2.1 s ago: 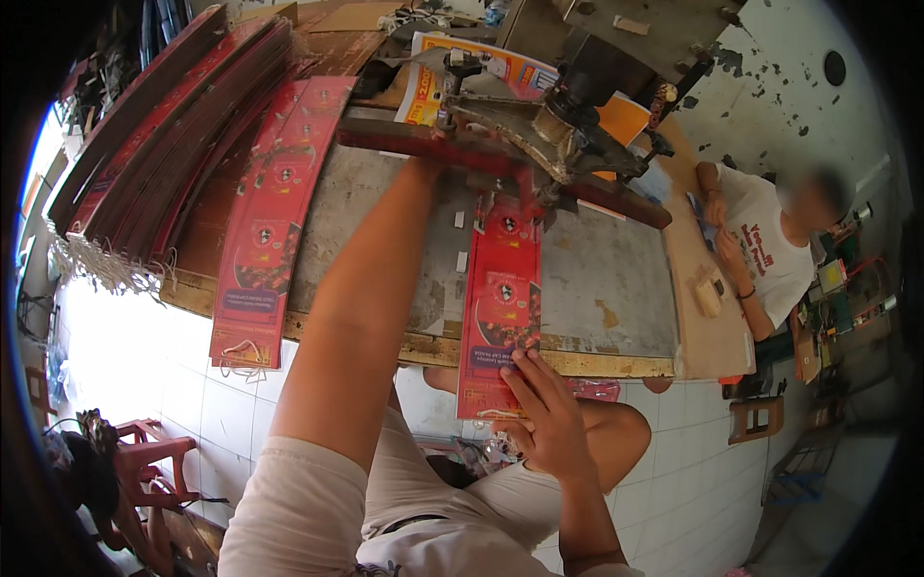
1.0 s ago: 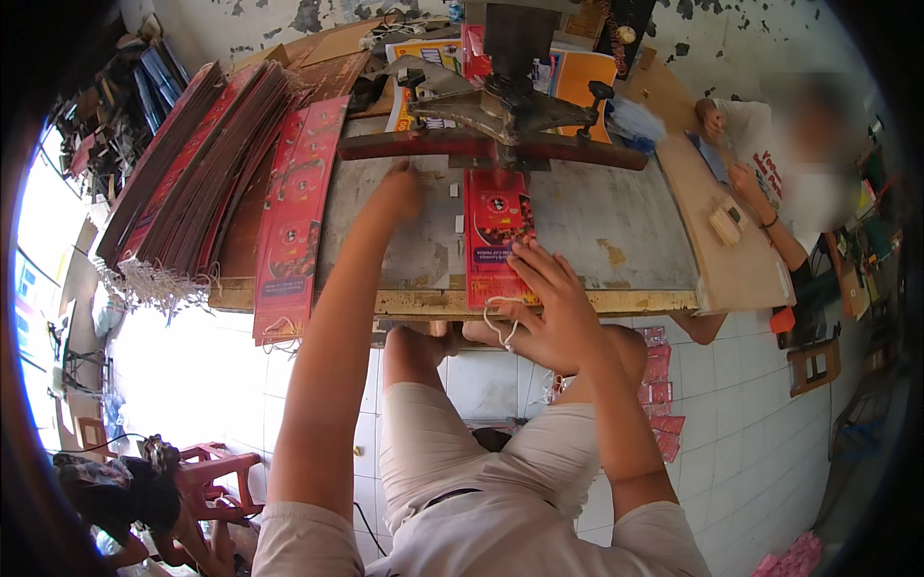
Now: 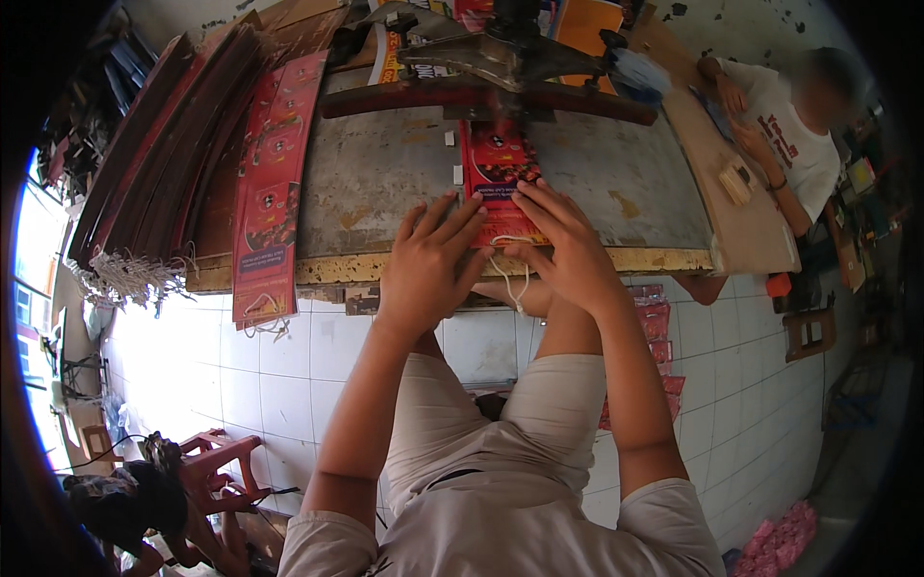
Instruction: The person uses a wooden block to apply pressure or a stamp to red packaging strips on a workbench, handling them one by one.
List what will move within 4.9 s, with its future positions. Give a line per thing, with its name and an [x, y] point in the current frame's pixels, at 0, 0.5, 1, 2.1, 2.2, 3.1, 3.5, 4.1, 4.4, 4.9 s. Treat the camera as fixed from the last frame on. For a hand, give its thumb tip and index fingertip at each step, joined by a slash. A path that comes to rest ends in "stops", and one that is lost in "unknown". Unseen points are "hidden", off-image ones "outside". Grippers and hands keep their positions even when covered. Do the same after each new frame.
red packaging strip with string: [498, 156] [501, 158] [499, 157] [498, 163] [497, 162] [490, 159] [490, 163] [492, 160] [502, 162] [496, 120]
wooden block: [735, 182] [735, 182] [735, 182] [734, 178] [733, 179] [733, 179] [733, 180] [731, 180] [680, 204] [502, 161]
left hand: [485, 253]/[481, 211] [485, 253]/[481, 211] [484, 252]/[481, 211] [549, 290]/[552, 235] [552, 289]/[556, 235] [538, 281]/[541, 226] [526, 279]/[540, 227] [533, 277]/[544, 224] [539, 278]/[547, 228] [540, 274]/[541, 234]
right hand: [509, 253]/[521, 199] [511, 254]/[521, 199] [508, 253]/[521, 199] [715, 191]/[739, 178] [714, 194]/[738, 180] [723, 192]/[734, 178] [724, 190]/[731, 176] [727, 190]/[733, 174] [685, 252]/[692, 221] [519, 210]/[503, 177]

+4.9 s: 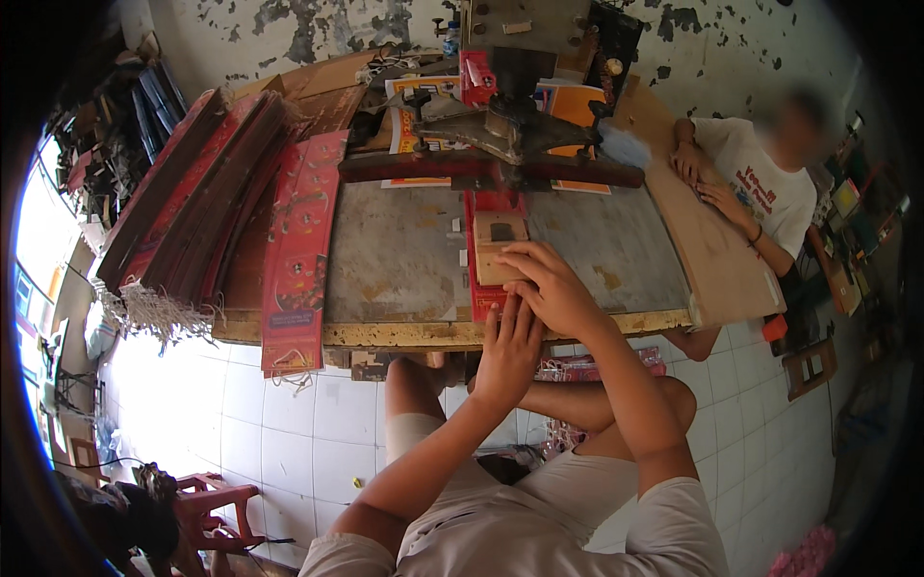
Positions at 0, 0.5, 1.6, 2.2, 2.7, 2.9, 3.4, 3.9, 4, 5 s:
red packaging strip with string: [495, 205] [496, 221] [499, 244] [499, 244] [499, 244] [499, 244] [503, 237] [533, 231] [570, 233] [644, 446]
wooden block: [500, 248] [494, 244] [537, 295] [711, 240] stops
left hand: [534, 343]/[535, 308] [534, 349]/[538, 309] [495, 384]/[491, 357] [454, 359]/[437, 343] [455, 359]/[438, 343] [454, 361]/[441, 345] [455, 355]/[444, 331] [458, 353]/[447, 325] [454, 354]/[444, 325] [308, 377]/[291, 327]
right hand: [514, 288]/[501, 260] [509, 276]/[500, 247] [570, 336]/[575, 311] [712, 261]/[718, 245] [708, 260]/[717, 244] [700, 262]/[714, 245] [491, 336]/[498, 285] [557, 338]/[546, 298] [639, 337]/[618, 308] [646, 475]/[653, 458]

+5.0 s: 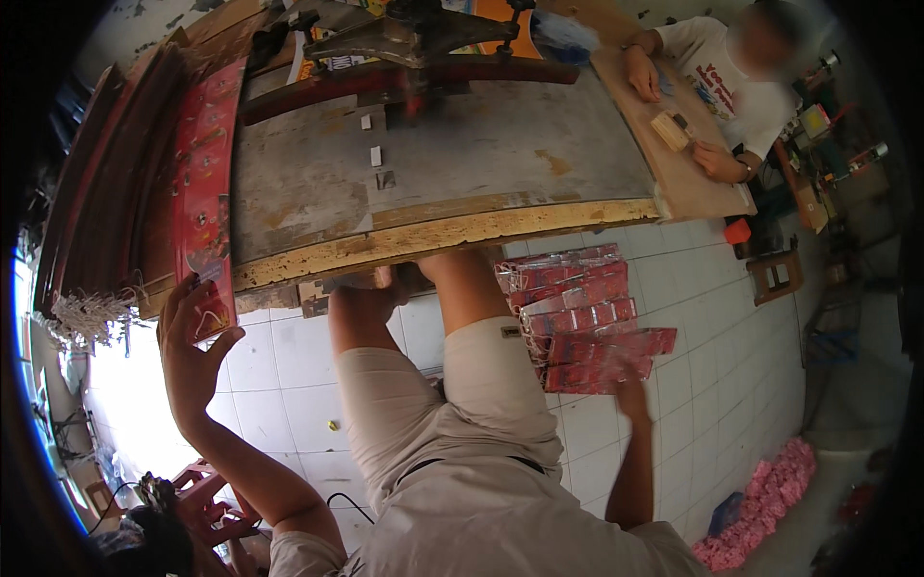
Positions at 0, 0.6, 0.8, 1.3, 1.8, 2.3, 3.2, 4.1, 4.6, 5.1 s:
wooden block: [671, 131] [671, 131] [671, 131] [671, 131] [671, 131] [671, 131] [671, 131] [671, 131] [671, 133] [443, 189]
red packaging strip with string: [206, 195] [261, 291] [336, 327] [501, 283] [451, 274] stops
left hand: [236, 333]/[207, 282] [457, 482]/[442, 442] [454, 484]/[457, 453] [427, 260]/[430, 246] [409, 245]/[407, 210] stops
right hand: [620, 382]/[625, 364] [356, 334]/[335, 306] [456, 369]/[430, 311] [561, 354]/[566, 302] [497, 346]/[507, 290] [460, 238]/[462, 187] unknown

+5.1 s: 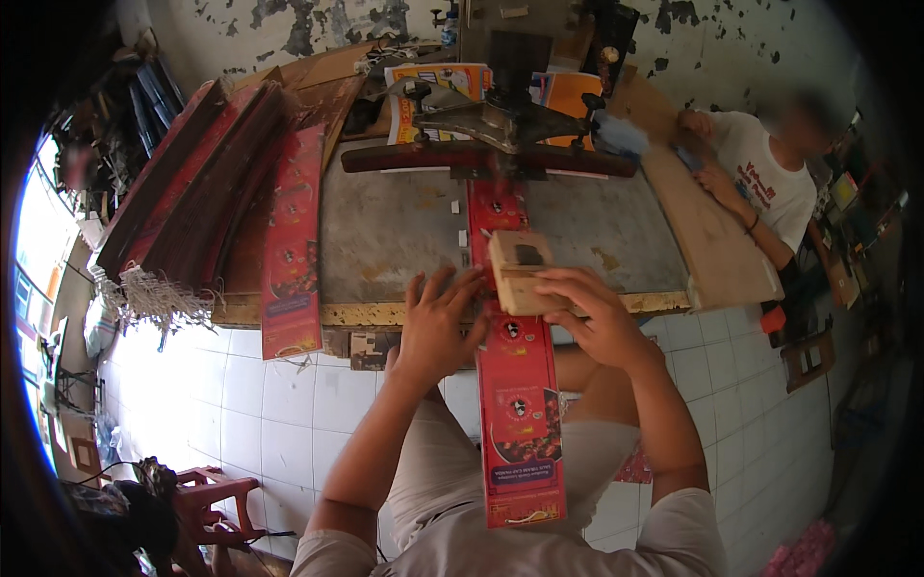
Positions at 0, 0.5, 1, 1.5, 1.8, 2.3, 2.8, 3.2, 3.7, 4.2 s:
wooden block: [524, 271] [500, 227] [501, 221] [507, 235] [661, 241] [715, 235] stops
red packaging strip with string: [514, 340] [515, 335] [517, 343] [518, 342] [513, 343] [513, 343] [513, 343] [513, 343] [517, 343] [509, 289]
left hand: [485, 315]/[480, 284] [487, 319]/[483, 283] [486, 326]/[484, 287] [475, 324]/[478, 290] [465, 349]/[458, 317] [462, 348]/[456, 318] [464, 349]/[458, 320] [464, 347]/[457, 315] [479, 361]/[480, 330] [485, 324]/[482, 289]
right hand: [551, 317]/[544, 287] [517, 252]/[509, 226] [516, 252]/[521, 227] [526, 281]/[535, 255] [666, 270]/[677, 259] [711, 254]/[723, 243] [713, 256]/[726, 242] [673, 300]/[692, 282] [553, 425]/[574, 373] [544, 348]/[546, 312]

